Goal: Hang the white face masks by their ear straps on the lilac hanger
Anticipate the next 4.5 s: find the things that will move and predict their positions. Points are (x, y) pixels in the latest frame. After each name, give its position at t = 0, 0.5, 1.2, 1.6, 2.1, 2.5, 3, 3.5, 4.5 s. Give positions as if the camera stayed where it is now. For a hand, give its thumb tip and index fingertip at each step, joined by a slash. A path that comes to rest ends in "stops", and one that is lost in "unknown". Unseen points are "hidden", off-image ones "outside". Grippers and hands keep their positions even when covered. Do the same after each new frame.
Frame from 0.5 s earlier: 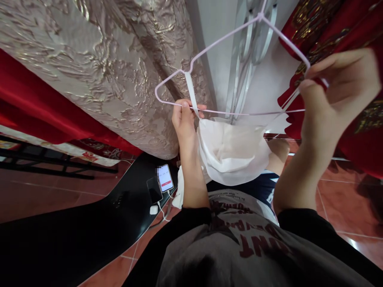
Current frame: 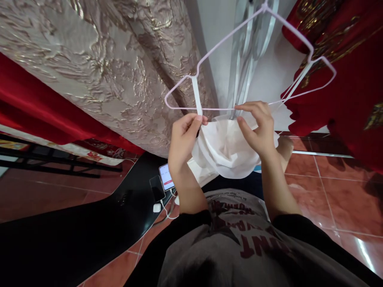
lilac plastic hanger: (253, 67) (247, 65) (235, 64) (238, 66) (246, 66) (242, 67) (246, 67) (252, 65) (245, 67)
white fabric mask with straps: (231, 147) (218, 144) (229, 148) (230, 146) (235, 153) (220, 147) (221, 146) (229, 148) (230, 150)
left hand: (205, 113)/(210, 119) (163, 101)/(168, 98) (181, 99)/(192, 109) (182, 97)/(192, 109) (191, 98)/(199, 110) (163, 100)/(172, 98) (163, 81)/(161, 72) (166, 87)/(169, 90) (183, 99)/(188, 108)
right hand: (239, 118)/(235, 111) (238, 125)/(232, 115) (284, 108)/(286, 99) (318, 71)/(317, 54) (269, 115)/(269, 103) (268, 116)/(255, 111) (256, 120)/(254, 112) (254, 121)/(254, 112) (283, 99)/(295, 77)

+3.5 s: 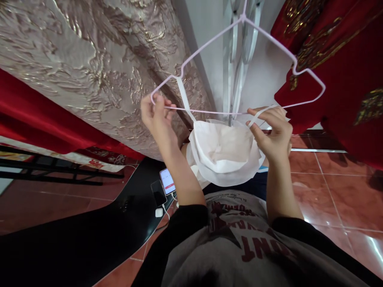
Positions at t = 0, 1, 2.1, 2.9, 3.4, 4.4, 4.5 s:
lilac plastic hanger: (239, 70) (233, 72) (229, 72) (218, 70) (232, 71) stops
white fabric mask with straps: (224, 150) (224, 151) (211, 148) (225, 152) (239, 153) (212, 148) (213, 148)
left hand: (160, 94)/(163, 97) (176, 105)/(182, 113) (155, 106)/(156, 101) (171, 104)/(184, 112) (180, 103)/(190, 112) (144, 103)/(142, 94) (147, 100)/(152, 87)
right hand: (246, 122)/(246, 114) (270, 101)/(280, 79) (227, 126)/(223, 115) (276, 97)/(273, 90) (306, 105)/(311, 101) (250, 124)/(252, 115) (250, 124)/(253, 115)

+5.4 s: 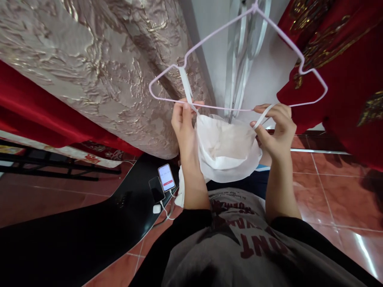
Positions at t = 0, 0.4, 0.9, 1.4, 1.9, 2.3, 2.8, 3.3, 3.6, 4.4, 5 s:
lilac plastic hanger: (242, 65) (241, 66) (239, 68) (238, 70) (244, 68) (238, 68) (232, 67) (237, 68) (250, 65) (252, 68) (255, 67)
white fabric mask with straps: (226, 148) (240, 146) (229, 149) (229, 147) (227, 149) (215, 145) (231, 149) (235, 145) (241, 150) (214, 148) (225, 148)
left hand: (185, 102)/(192, 108) (182, 104)/(191, 110) (181, 102)/(191, 111) (187, 105)/(197, 112) (170, 79)/(193, 82) (151, 98)/(162, 97) (177, 100)/(189, 108) (178, 100)/(188, 108) (185, 101)/(195, 109) (156, 98)/(156, 97) (169, 86)/(177, 98)
right hand: (249, 124)/(252, 114) (313, 112)/(334, 96) (279, 92)/(294, 81) (237, 121)/(234, 112) (240, 121)/(235, 115) (236, 123)/(231, 113) (280, 100)/(282, 95) (313, 79)/(329, 45) (296, 103)/(301, 88) (252, 117)/(247, 110) (246, 121)/(246, 111)

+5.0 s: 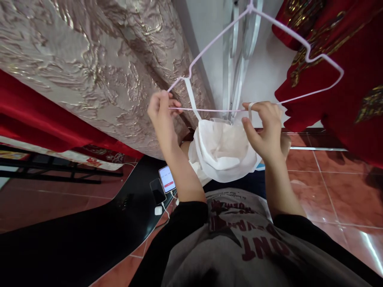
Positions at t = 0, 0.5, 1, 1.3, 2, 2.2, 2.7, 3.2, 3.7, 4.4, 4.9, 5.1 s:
lilac plastic hanger: (249, 65) (237, 65) (237, 66) (242, 65) (237, 67) (237, 66) (224, 66) (228, 66) (235, 67) (233, 67) (240, 67) (244, 68)
white fabric mask with straps: (223, 148) (229, 145) (226, 149) (229, 147) (223, 147) (214, 144) (227, 151) (228, 146) (239, 150) (219, 147) (216, 147) (219, 145)
left hand: (164, 88)/(173, 100) (164, 96)/(176, 106) (160, 92)/(174, 107) (166, 98)/(177, 109) (145, 83)/(170, 77) (133, 98)/(141, 86) (184, 100)/(193, 103) (189, 102)/(193, 102) (188, 102)/(192, 102) (167, 111)/(171, 100) (154, 89)/(159, 82) (149, 82)/(149, 70)
right hand: (242, 120)/(242, 111) (317, 102)/(314, 92) (280, 86)/(293, 61) (251, 112)/(247, 97) (233, 121)/(227, 113) (233, 121)/(227, 112) (254, 117)/(255, 101) (298, 75)/(300, 60) (329, 91)/(367, 67) (247, 119)/(239, 115) (244, 119)/(237, 112) (245, 118)/(240, 112)

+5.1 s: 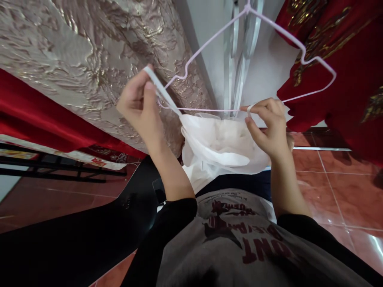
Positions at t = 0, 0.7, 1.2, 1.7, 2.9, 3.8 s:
white fabric mask with straps: (220, 145) (212, 145) (225, 148) (225, 148) (231, 149) (218, 146)
left hand: (150, 83)/(150, 70) (150, 102)/(141, 105) (179, 75)/(181, 70) (179, 104)/(187, 111) (178, 105)/(188, 113) (122, 98)/(135, 85)
right hand: (246, 118)/(241, 111) (247, 118)/(242, 112) (245, 119)/(242, 113) (243, 118)/(240, 109) (261, 104)/(256, 93) (239, 122)/(231, 116)

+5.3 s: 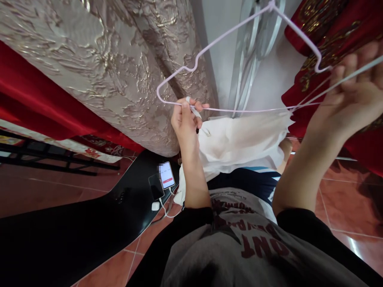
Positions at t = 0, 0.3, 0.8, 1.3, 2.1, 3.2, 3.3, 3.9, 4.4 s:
lilac plastic hanger: (254, 67) (260, 65) (252, 67) (260, 69) (255, 65) (256, 65) (252, 66) (252, 67) (246, 66)
white fabric mask with straps: (242, 143) (247, 149) (222, 144) (228, 147) (232, 150) (233, 145) (229, 146) (231, 144) (226, 143)
left hand: (183, 94)/(193, 104) (187, 97)/(197, 105) (164, 113)/(167, 107) (190, 72)/(194, 73) (179, 95)/(192, 105) (181, 96)/(195, 105) (185, 99)/(197, 105) (148, 65)/(163, 65) (183, 97)/(189, 102)
right hand: (349, 81)/outside (324, 101)/(331, 95) (262, 124)/(248, 115) (264, 125)/(250, 115) (285, 114)/(286, 102) (260, 110)/(256, 100) (244, 120)/(239, 111) (242, 121)/(236, 111) (240, 125)/(236, 111)

